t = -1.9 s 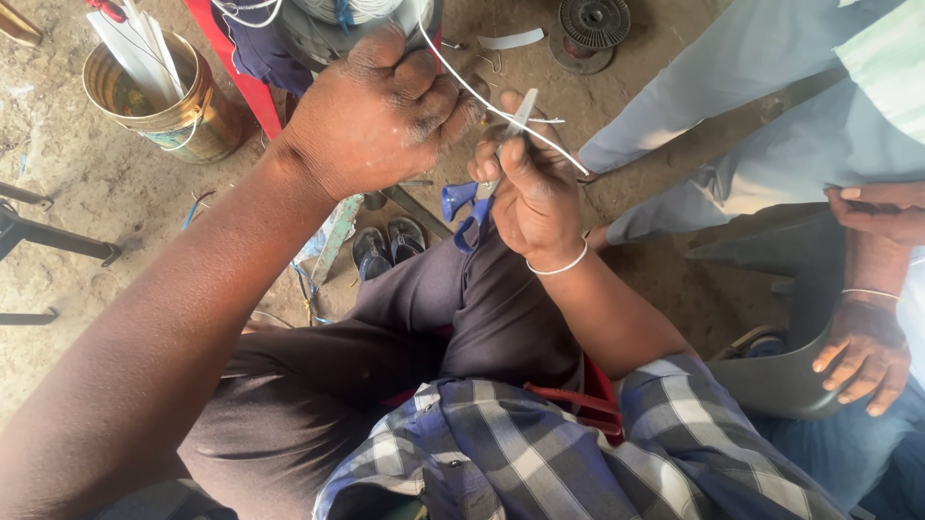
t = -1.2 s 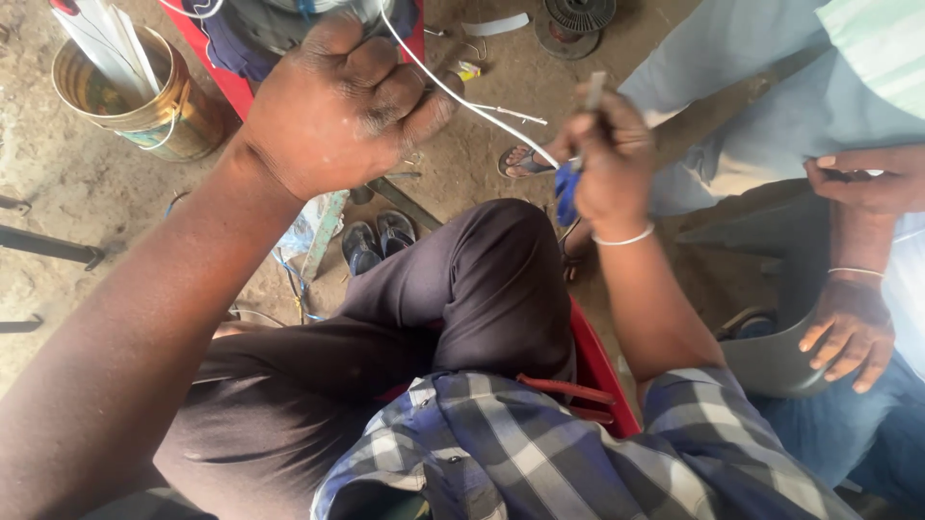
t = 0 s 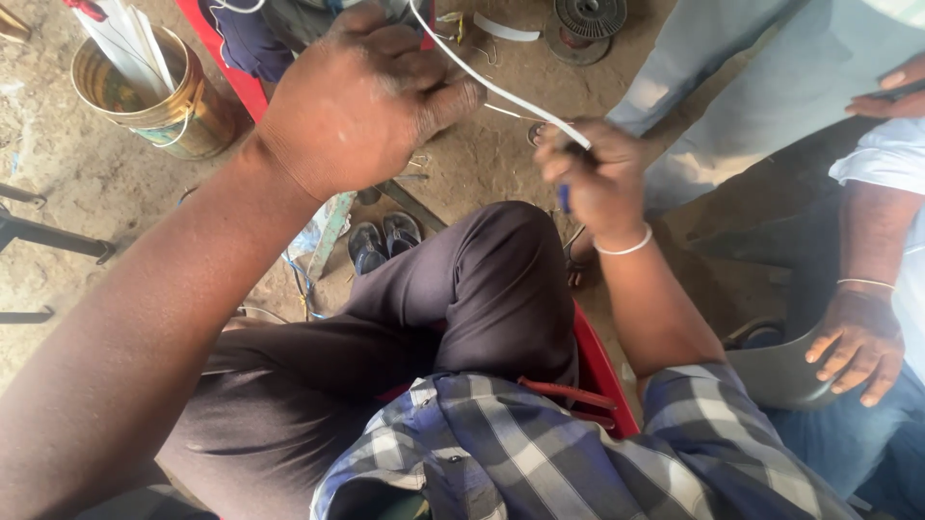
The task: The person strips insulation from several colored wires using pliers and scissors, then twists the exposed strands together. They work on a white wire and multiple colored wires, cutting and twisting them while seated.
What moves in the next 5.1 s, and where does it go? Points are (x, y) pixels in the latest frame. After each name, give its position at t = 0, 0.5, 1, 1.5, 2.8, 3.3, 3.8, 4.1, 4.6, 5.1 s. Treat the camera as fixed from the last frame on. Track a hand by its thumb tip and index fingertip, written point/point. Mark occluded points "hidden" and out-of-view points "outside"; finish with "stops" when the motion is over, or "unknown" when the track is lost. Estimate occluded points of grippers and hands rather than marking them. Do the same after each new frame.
blue-handled scissors: (567, 181) (591, 155) (617, 90) (600, 36) (608, 132) (476, 119) (469, 123) (465, 152) (533, 156) (486, 161)
long white wire: (491, 87) (511, 73) (525, 122) (491, 146) (463, 148) (472, 131) (474, 135) (489, 138) (485, 104) (495, 85)
short white wire: (500, 110) (481, 122) (484, 119) (445, 130) hidden hidden hidden hidden hidden hidden
left hand: (437, 109)/(454, 94) (434, 121)/(446, 96) (471, 90)/(490, 88) (424, 116)/(472, 100) (405, 111)/(416, 101) (398, 105)/(417, 89) (402, 100)/(415, 90) (405, 105)/(419, 89) (415, 96)/(422, 78) (431, 90)/(438, 66)
right hand: (554, 149)/(555, 125) (616, 120)/(607, 87) (572, 91)/(588, 74) (485, 132)/(496, 101) (536, 148)/(545, 123) (454, 121)/(490, 104) (443, 124)/(475, 93) (448, 120)/(483, 105) (532, 139)/(528, 120) (510, 116)/(491, 64)

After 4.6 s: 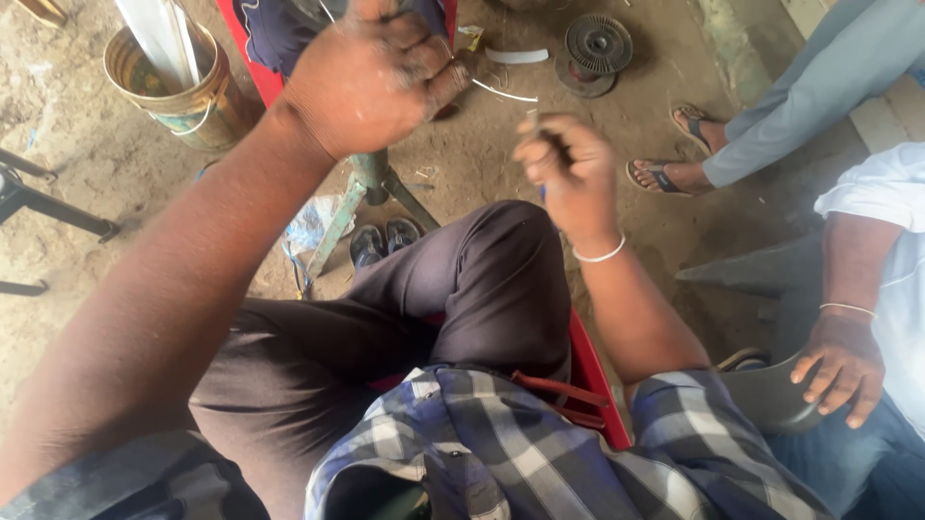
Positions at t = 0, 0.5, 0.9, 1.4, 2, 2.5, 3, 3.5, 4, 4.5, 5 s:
blue-handled scissors: (538, 156) (497, 151) (495, 149) (583, 146) (586, 106) (627, 29) (601, 25) (698, 121) (492, 158) (498, 140) (550, 173)
long white wire: (499, 91) (509, 76) (512, 79) (497, 86) (500, 118) (486, 112) (477, 128) (487, 105) (492, 89) (514, 106) (510, 89)
left hand: (434, 85)/(441, 70) (449, 82)/(457, 60) (455, 85)/(456, 66) (431, 91)/(444, 78) (436, 94)/(460, 91) (440, 96)/(482, 86) (440, 92)/(475, 91) (436, 91)/(446, 85) (429, 88)/(440, 72) (433, 87)/(451, 68) (457, 86)/(464, 72)
right hand: (539, 138)/(536, 122) (520, 111)/(506, 65) (513, 108)/(502, 72) (593, 104)/(606, 78) (485, 118)/(520, 102) (490, 114)/(503, 98) (482, 116)/(511, 125) (568, 146)/(591, 133) (473, 111)/(492, 101) (481, 96)/(495, 95) (557, 125)/(553, 120)

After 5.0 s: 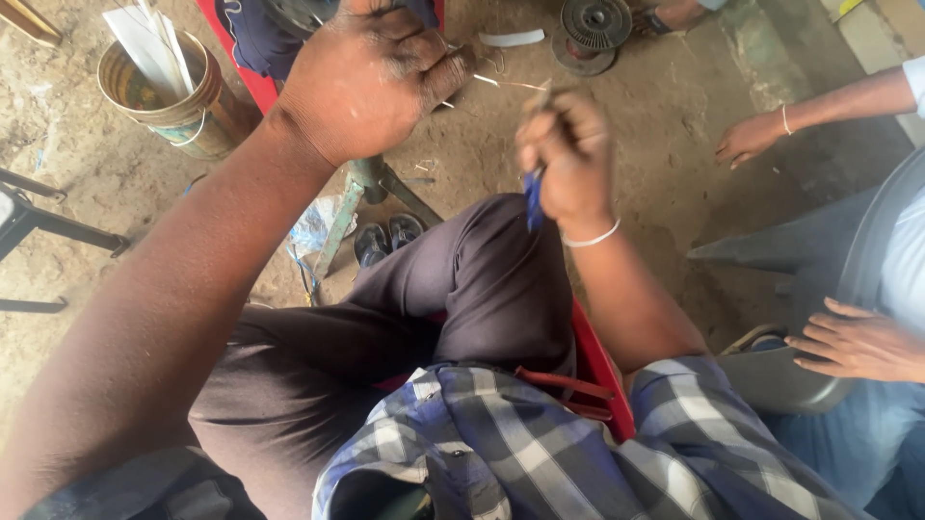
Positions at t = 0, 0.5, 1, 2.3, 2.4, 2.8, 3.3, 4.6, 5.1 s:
blue-handled scissors: (536, 166) (494, 149) (493, 143) (525, 278) (528, 279) (535, 280) stops
long white wire: (487, 81) (487, 80) (489, 79) (490, 57) (490, 57) (475, 53) (444, 66) (420, 112) (420, 112)
short white wire: (447, 104) (450, 105) (453, 104) (394, 86) stops
black cable with red, yellow and blue wires: (170, 256) (170, 256) (170, 256) (170, 256) (170, 256) (170, 256) (170, 256) (170, 256) (186, 238)
left hand: (435, 81)/(442, 66) (442, 79)/(454, 59) (443, 79)/(453, 59) (466, 114)/(471, 98) (479, 107)/(484, 87) (525, 78)/(533, 58) (515, 89)/(524, 73) unknown
right hand: (544, 114)/(540, 108) (495, 116)/(493, 71) (498, 117)/(494, 70) (482, 249)/(484, 221) (492, 226)/(495, 204) (577, 102)/(592, 50) (553, 84)/(550, 74) (579, 134)/(574, 139) (486, 208)/(484, 195)

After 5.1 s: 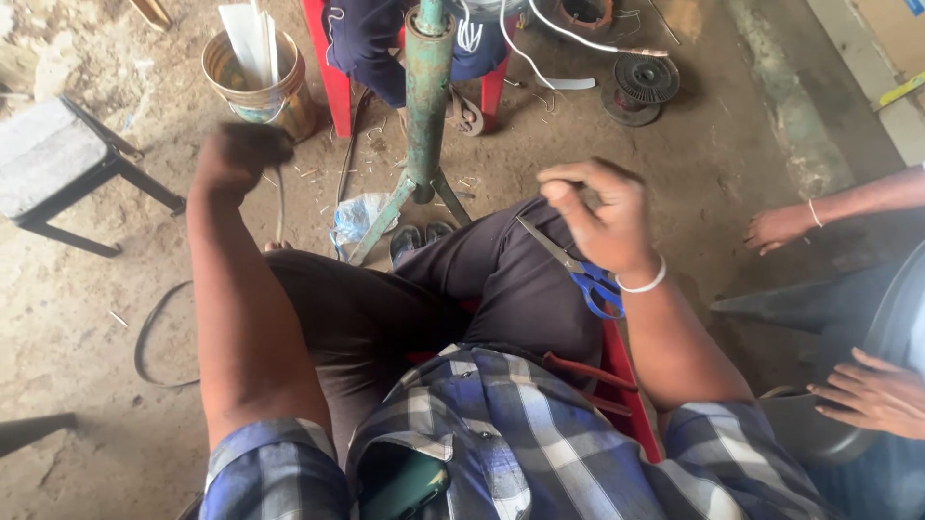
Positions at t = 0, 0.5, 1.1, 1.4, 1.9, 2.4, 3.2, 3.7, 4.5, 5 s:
long white wire: (567, 33) (567, 33) (567, 33) (567, 33) (567, 33) (552, 22) (436, 11) (453, 9) (473, 7) (473, 7)
short white wire: (519, 52) (519, 52) (519, 52) (519, 52) (519, 52) (519, 52) (419, 15) (442, 16) stops
black cable with red, yellow and blue wires: (279, 176) (361, 91) (443, 173) (458, 210) (437, 194) (530, 140) (365, 96) (373, 54) (377, 68) (362, 66)
left hand: (291, 141)/(291, 139) (364, 103)/(347, 57) (455, 192)/(452, 191) (464, 228)/(469, 214) (472, 204)/(473, 190) (523, 130)/(544, 103) (419, 67)/(413, 39) (436, 30)/(429, 9) (435, 53)/(430, 33) (420, 51)/(414, 29)
right hand: (549, 185)/(547, 175) (416, 149)/(405, 96) (460, 169)/(459, 167) (489, 190)/(488, 198) (644, 111)/(609, 132) (594, 63)/(586, 50) (439, 54)/(444, 42) (453, 43)/(453, 30) (443, 58)/(451, 51) (440, 64)/(445, 53)

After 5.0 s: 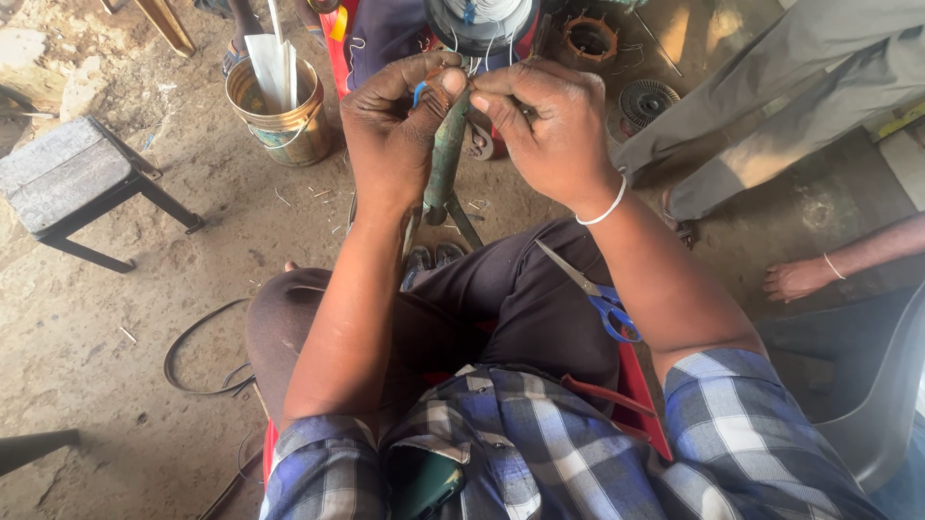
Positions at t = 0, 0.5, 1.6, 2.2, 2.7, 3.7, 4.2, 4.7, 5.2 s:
short white wire: (486, 53) (493, 48) (499, 43) (509, 34) (517, 26) (501, 46) (498, 46) (507, 48) (515, 44)
black cable with red, yellow and blue wires: (419, 95) (403, 94) (410, 99) (413, 92) (373, 101) (402, 103) stops
left hand: (456, 81)/(450, 61) (445, 74)/(443, 58) (448, 76)/(444, 60) (447, 76)/(445, 60) (405, 79)/(407, 79) (443, 77)/(436, 78) (445, 79)/(439, 80) (454, 85)/(446, 91) (443, 81)/(440, 88)
right hand: (476, 93)/(481, 83) (482, 91)/(490, 84) (479, 90)/(479, 80) (484, 88)/(487, 79) (450, 94)/(446, 82) (475, 92)/(478, 81) (477, 90)/(480, 73) (481, 97)/(486, 87) (477, 94)/(486, 87)

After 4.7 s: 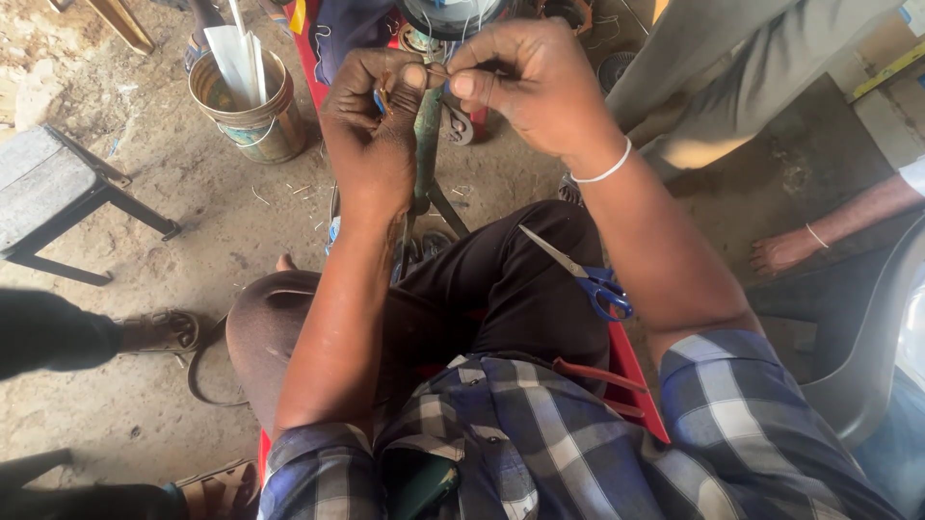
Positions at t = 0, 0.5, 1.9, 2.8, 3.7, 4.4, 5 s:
long white wire: (483, 16) (483, 16) (524, 13) (517, 23) (501, 23) (498, 7) (518, 2)
short white wire: (467, 27) (473, 24) (496, 20) stops
black cable with red, yellow and blue wires: (380, 101) (372, 99) (410, 150) (424, 107) (435, 131) (439, 114) (428, 158)
left hand: (421, 70)/(413, 77) (409, 67)/(406, 73) (395, 81)/(410, 73) (444, 86)/(450, 68) (467, 68)/(470, 56) (452, 54)/(460, 47) (458, 69)/(465, 75)
right hand: (449, 81)/(454, 70) (444, 78)/(453, 70) (539, 37)/(537, 27) (512, 64)/(511, 52) (486, 69)/(489, 55) (474, 66)/(477, 50) (493, 74)/(480, 61)

